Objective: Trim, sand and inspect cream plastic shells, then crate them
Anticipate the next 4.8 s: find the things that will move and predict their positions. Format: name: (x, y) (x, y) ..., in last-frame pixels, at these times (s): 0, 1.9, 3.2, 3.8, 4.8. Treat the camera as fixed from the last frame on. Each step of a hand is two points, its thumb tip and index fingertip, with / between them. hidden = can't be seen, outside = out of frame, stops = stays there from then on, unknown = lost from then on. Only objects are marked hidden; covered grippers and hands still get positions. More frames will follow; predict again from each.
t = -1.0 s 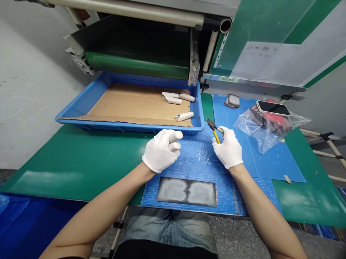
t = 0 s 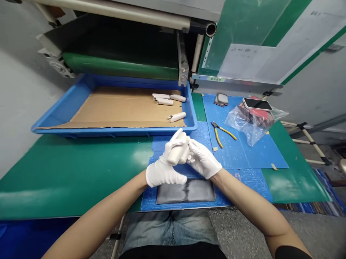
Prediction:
right hand: (187, 143)/(185, 146) (186, 155)/(187, 153) (189, 146)/(193, 159) (190, 147)/(192, 156) (193, 143)/(192, 155)

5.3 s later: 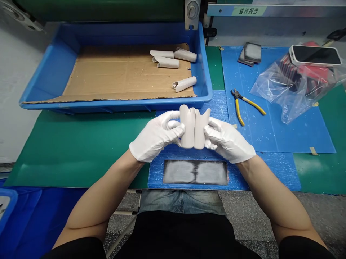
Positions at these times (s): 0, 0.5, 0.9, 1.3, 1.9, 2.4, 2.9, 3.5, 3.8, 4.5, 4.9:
cream plastic shell: (187, 127) (188, 127) (188, 126) (189, 128) (188, 132) stops
cream plastic shell: (201, 129) (199, 131) (199, 130) (200, 129) (200, 133) (201, 133) (200, 134) (200, 134) (202, 133) (204, 131) (207, 133)
left hand: (189, 127)/(189, 116) (187, 120)/(193, 125) (188, 121)/(193, 123) (189, 123)/(191, 127) (195, 131)/(193, 128) (195, 132)/(192, 131) (195, 132)/(193, 131) (199, 138)/(194, 128) (199, 140)/(193, 129) (198, 144)/(190, 133) (198, 148)/(192, 135)
right hand: (202, 128)/(198, 127) (202, 128)/(200, 131) (202, 129)/(197, 126) (203, 128)/(201, 128) (197, 131)/(194, 129) (199, 129)/(198, 129) (198, 129)/(197, 129) (197, 134)/(192, 122) (197, 136)/(191, 125) (197, 141)/(193, 126) (200, 145)/(195, 123)

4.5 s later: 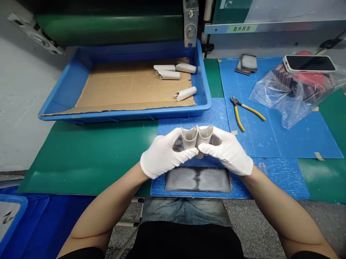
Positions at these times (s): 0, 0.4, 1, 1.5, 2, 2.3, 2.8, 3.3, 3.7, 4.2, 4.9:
cream plastic shell: (189, 140) (189, 142) (190, 144) (190, 144) (191, 144) (190, 142) (190, 142) (190, 144) (189, 147) stops
cream plastic shell: (204, 138) (207, 140) (207, 142) (207, 142) (208, 142) (205, 141) (204, 142) (207, 141) (209, 144) stops
left hand: (199, 151)/(191, 140) (198, 154)/(192, 142) (197, 154)/(193, 141) (199, 155)/(192, 143) (199, 155)/(192, 144) (199, 154)/(191, 146) (200, 157)/(192, 144) (201, 157)/(190, 146) (200, 158)/(193, 144) (201, 158)/(193, 143) (195, 153)/(192, 142)
right hand: (197, 148)/(193, 133) (199, 151)/(195, 131) (199, 156)/(196, 133) (199, 155)/(195, 133) (200, 154)/(195, 133) (199, 151)/(193, 131) (200, 150)/(192, 137) (200, 154)/(192, 132) (197, 161)/(193, 133) stops

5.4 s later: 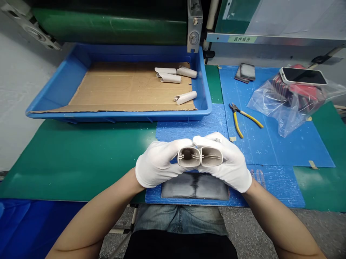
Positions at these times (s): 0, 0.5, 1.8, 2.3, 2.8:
cream plastic shell: (186, 154) (184, 154) (178, 158) (177, 155) (176, 152)
cream plastic shell: (211, 157) (206, 158) (196, 166) (192, 156) (188, 142)
right hand: (194, 165)/(193, 139) (193, 166)/(192, 141) (187, 165)/(184, 145) (187, 165)/(198, 128) (185, 171)/(185, 142)

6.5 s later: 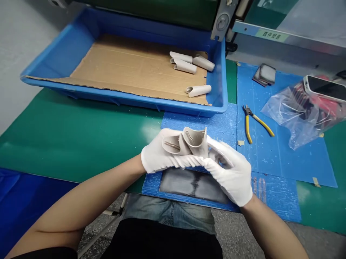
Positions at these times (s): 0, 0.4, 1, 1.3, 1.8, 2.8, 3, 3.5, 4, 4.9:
cream plastic shell: hidden hidden (173, 162) (176, 167) (187, 158) (192, 149) (192, 149) (183, 159) (184, 161) (191, 175)
cream plastic shell: (196, 142) (197, 149) (198, 161) (202, 166) (209, 151) (208, 138) (207, 138) (210, 155) (209, 155) (210, 161)
right hand: (201, 158)/(203, 136) (202, 159)/(204, 137) (204, 156)/(203, 139) (206, 155)/(203, 138) (205, 153)/(201, 135) (198, 153)/(193, 148) (198, 152)/(193, 147) (203, 158)/(203, 138) (203, 156)/(198, 137) (203, 158)/(195, 138)

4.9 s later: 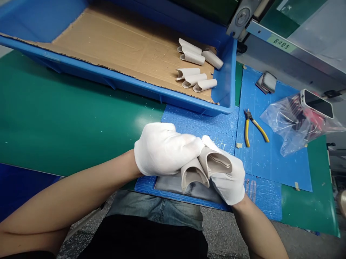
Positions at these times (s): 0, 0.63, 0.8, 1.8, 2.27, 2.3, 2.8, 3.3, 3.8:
yellow-handled cutting pliers: (251, 124) (251, 124) (251, 124) (250, 123) (252, 124) (251, 125) (264, 116) (233, 138) (227, 137)
cream plastic shell: (194, 175) (192, 141) (188, 131) (198, 130) (198, 130) (198, 130) (198, 130) hidden hidden
cream plastic shell: (216, 163) (205, 132) (197, 122) (197, 119) (197, 119) (197, 119) (197, 119) hidden hidden
bunch of three cream plastic shells: (196, 80) (196, 80) (196, 80) (206, 81) (199, 81) (199, 81) (200, 103) (202, 139) (201, 140)
left hand: (200, 152)/(192, 149) (200, 138)/(187, 131) (193, 125)/(180, 124) (236, 90)/(204, 74) (215, 92)/(209, 83) (215, 92)/(209, 83) unknown
right hand: (207, 158)/(207, 137) (204, 147)/(201, 134) (208, 145)/(202, 132) (242, 130)/(257, 128) (251, 135)/(252, 130) (253, 134)/(252, 130) (262, 129)/(267, 117) (243, 137)/(252, 118) (235, 136)/(244, 118)

